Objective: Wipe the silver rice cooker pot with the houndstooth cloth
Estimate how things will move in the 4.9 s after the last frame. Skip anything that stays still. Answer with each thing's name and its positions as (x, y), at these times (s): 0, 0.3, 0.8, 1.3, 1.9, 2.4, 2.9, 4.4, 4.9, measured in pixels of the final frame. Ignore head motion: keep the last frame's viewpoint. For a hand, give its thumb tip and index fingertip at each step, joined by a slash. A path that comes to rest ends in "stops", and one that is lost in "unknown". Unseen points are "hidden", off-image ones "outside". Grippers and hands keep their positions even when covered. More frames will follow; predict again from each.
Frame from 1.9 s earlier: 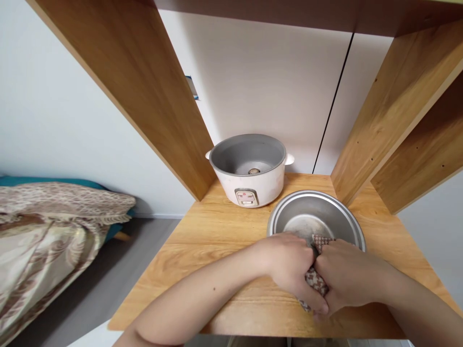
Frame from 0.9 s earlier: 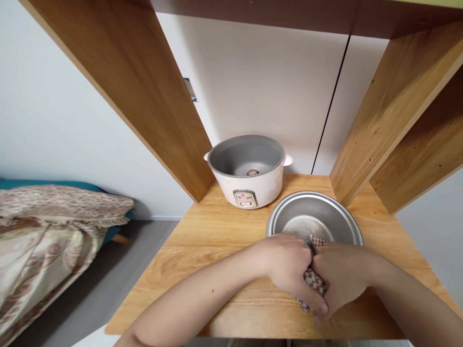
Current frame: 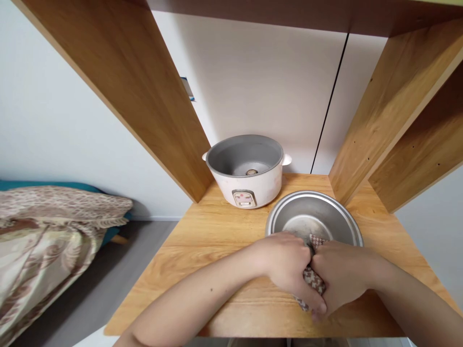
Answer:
right hand: (316, 323)/(317, 293) (317, 321)/(318, 291) (318, 326)/(321, 297) (316, 322)/(319, 292) (321, 336)/(321, 302) (315, 327)/(326, 299) (313, 328)/(319, 300) (313, 329)/(317, 294) (314, 324)/(318, 297)

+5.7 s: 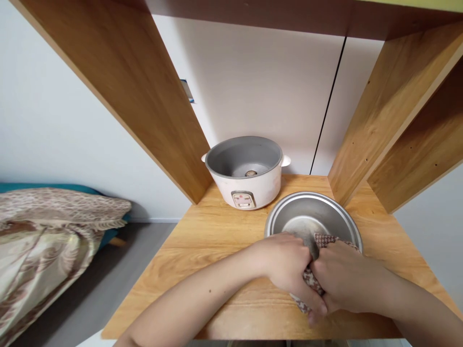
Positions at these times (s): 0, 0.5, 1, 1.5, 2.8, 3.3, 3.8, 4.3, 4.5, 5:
houndstooth cloth: (312, 276) (312, 275) (312, 275) (316, 274) (304, 285) stops
left hand: (323, 322)/(298, 285) (322, 325)/(299, 292) (323, 325)/(297, 289) (328, 312)/(295, 280) (321, 289)/(290, 269) (322, 292)/(293, 268) stops
right hand: (305, 323)/(327, 293) (306, 319)/(326, 290) (308, 321)/(329, 291) (322, 328)/(328, 287) (313, 328)/(329, 299) (311, 325)/(323, 301) (309, 322)/(320, 298) stops

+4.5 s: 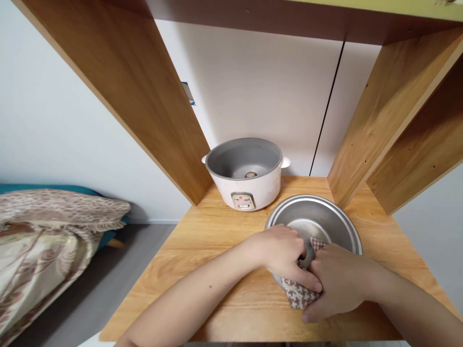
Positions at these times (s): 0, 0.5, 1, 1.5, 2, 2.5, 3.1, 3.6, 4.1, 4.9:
right hand: (306, 325)/(321, 301) (306, 321)/(325, 299) (305, 322)/(321, 299) (303, 319)/(317, 301) stops

